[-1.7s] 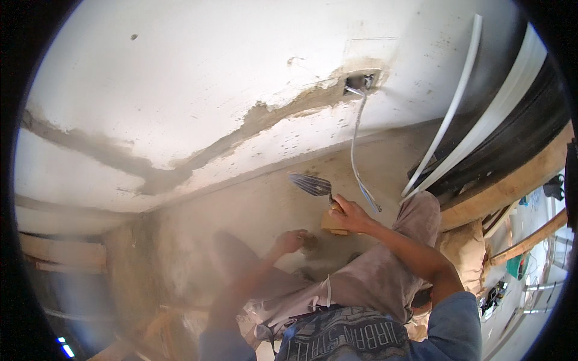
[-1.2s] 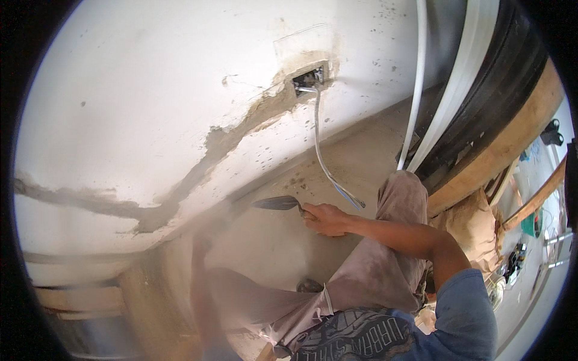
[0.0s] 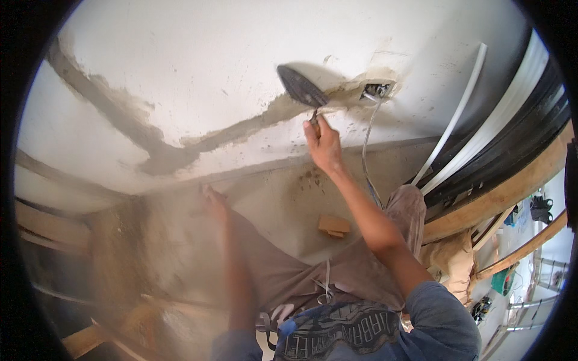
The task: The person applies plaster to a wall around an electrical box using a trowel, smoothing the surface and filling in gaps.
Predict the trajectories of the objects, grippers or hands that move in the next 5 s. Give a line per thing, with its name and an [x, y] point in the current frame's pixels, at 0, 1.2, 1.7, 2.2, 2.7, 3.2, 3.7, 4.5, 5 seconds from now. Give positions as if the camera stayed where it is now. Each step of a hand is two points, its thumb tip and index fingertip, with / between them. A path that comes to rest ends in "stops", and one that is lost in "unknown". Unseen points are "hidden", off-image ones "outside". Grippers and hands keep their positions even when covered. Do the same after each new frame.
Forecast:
steel trowel with wooden handle: [305, 92] [329, 72] [292, 84] [295, 95] [323, 78] [285, 93] [276, 93] [282, 93] [278, 97]
left hand: [211, 188]/[202, 184] [202, 195]/[197, 190] [192, 202]/[189, 198] [196, 200]/[190, 196] [196, 200]/[195, 196] stops
right hand: [306, 120]/[314, 128] [316, 109]/[325, 113] [308, 112]/[320, 113] [310, 120]/[323, 118] [318, 110]/[326, 110] [304, 115]/[317, 115] [295, 116]/[309, 115] [300, 117]/[312, 114] [298, 119]/[314, 117]

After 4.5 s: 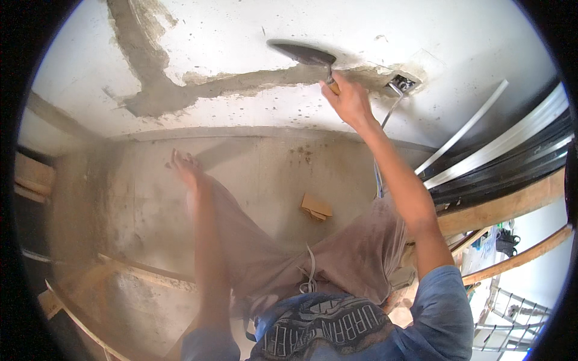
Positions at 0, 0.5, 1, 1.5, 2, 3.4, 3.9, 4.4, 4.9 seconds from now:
steel trowel with wooden handle: [309, 55] [305, 57] [307, 52] [322, 52] [299, 57] [341, 54] [323, 56] stops
right hand: [321, 84]/[332, 85] [321, 85]/[335, 88] [316, 83]/[329, 86] [317, 82]/[327, 83] [308, 86]/[319, 81] [324, 84]/[336, 87] [328, 83]/[341, 84] [329, 85]/[341, 88] [335, 83]/[347, 85]

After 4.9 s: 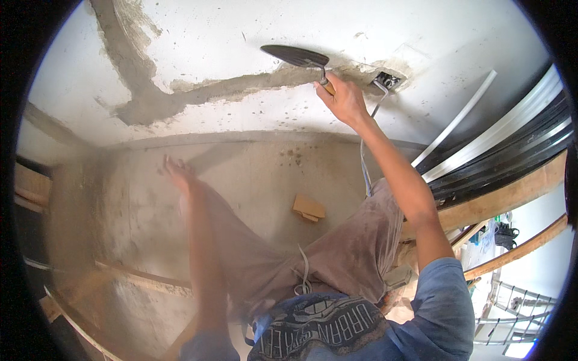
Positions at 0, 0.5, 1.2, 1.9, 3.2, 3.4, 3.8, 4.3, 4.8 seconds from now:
steel trowel with wooden handle: [303, 58] [298, 52] [316, 59] [308, 56] [288, 68] [285, 70] [284, 75] [274, 76] [283, 80]
right hand: [319, 83]/[332, 85] [309, 80]/[323, 85] [318, 87]/[333, 92] [315, 86]/[328, 91] [304, 93]/[317, 95] [302, 95]/[315, 96] [302, 97]/[316, 98] [294, 96]/[308, 97] [300, 100]/[311, 100]

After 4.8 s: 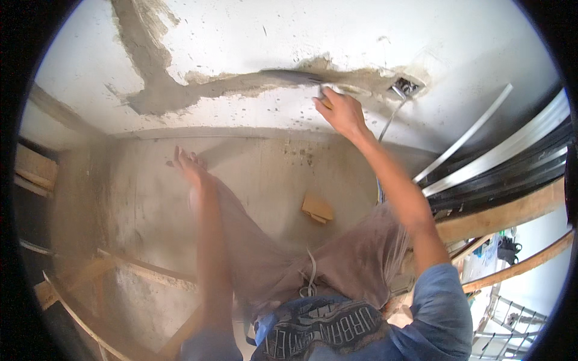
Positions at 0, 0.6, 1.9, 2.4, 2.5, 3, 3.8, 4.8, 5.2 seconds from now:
steel trowel with wooden handle: [301, 78] [325, 84] [333, 81] [247, 145] [233, 157] [282, 123] [377, 105] [272, 156] [287, 114]
left hand: [182, 151]/[178, 145] [182, 150]/[179, 145] [172, 167]/[167, 157] [319, 135]/[334, 122] [323, 120]/[344, 104] [301, 185]/[306, 162] [288, 249]/[291, 230] [288, 280]/[301, 270] [288, 294]/[300, 276]
right hand: [317, 99]/[328, 100] [327, 109]/[333, 117] [321, 109]/[320, 116] [241, 173]/[239, 159] [236, 175]/[233, 161] [278, 149]/[282, 135] [336, 117]/[333, 115] [268, 175]/[272, 162] [284, 156]/[286, 146]

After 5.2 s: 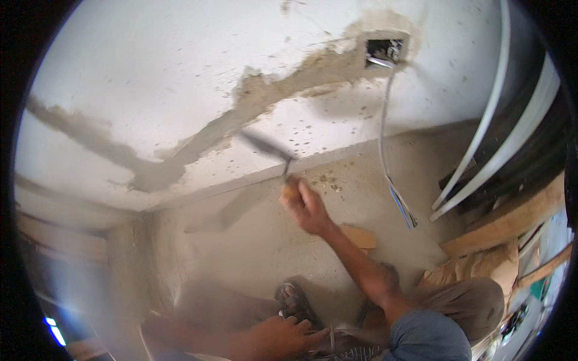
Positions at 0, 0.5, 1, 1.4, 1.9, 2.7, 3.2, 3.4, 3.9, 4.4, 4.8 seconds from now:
steel trowel with wooden handle: [273, 151] [316, 81] [304, 74] [316, 70] [307, 75] [390, 79] [296, 104] [254, 152] [316, 93] [325, 65] [387, 73]
bundle of electrical wires: [381, 140] [381, 140] [381, 140] [381, 140] [381, 140] [381, 140] [381, 140] [381, 140] [444, 99] [441, 109] [441, 109]
left hand: [308, 352]/[324, 332] [295, 348]/[328, 330] [296, 348]/[325, 333] [290, 349]/[324, 335] [298, 348]/[327, 333] [305, 351]/[330, 333] [325, 262]/[362, 240] [371, 192]/[398, 183] [499, 113]/[504, 81] [324, 329]/[339, 303] [315, 334]/[330, 310]
right hand: [283, 200]/[287, 186] [315, 132]/[323, 132] [308, 126]/[317, 126] [320, 125]/[327, 128] [309, 126]/[320, 127] [344, 120]/[344, 125] [304, 158]/[315, 153] [272, 198]/[274, 185] [316, 151]/[322, 143] [329, 122]/[334, 126] [350, 119]/[347, 121]

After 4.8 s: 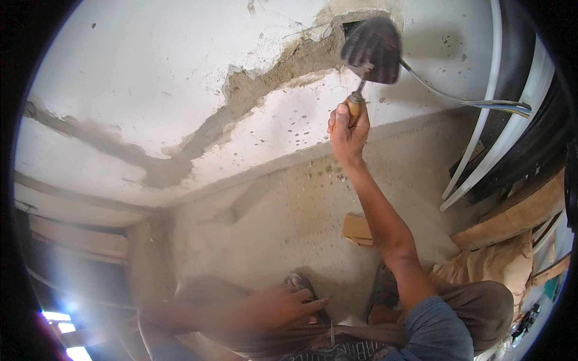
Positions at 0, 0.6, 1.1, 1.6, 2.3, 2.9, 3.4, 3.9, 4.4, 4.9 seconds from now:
steel trowel with wooden handle: [371, 56] [310, 64] [335, 59] [296, 79] [288, 71] [275, 70] [282, 62] [313, 56] [328, 64] [283, 74]
left hand: [310, 323]/[327, 300] [300, 325]/[321, 301] [304, 321]/[323, 299] [299, 320]/[323, 298] [302, 320]/[324, 298] [299, 320]/[322, 299] stops
right hand: [338, 105]/[337, 108] [311, 116]/[319, 119] [310, 115]/[316, 118] [295, 132]/[302, 131] [293, 121]/[305, 124] [291, 116]/[302, 116] [286, 116]/[300, 114] [295, 115]/[305, 113] [308, 117]/[316, 116] [293, 121]/[304, 120]

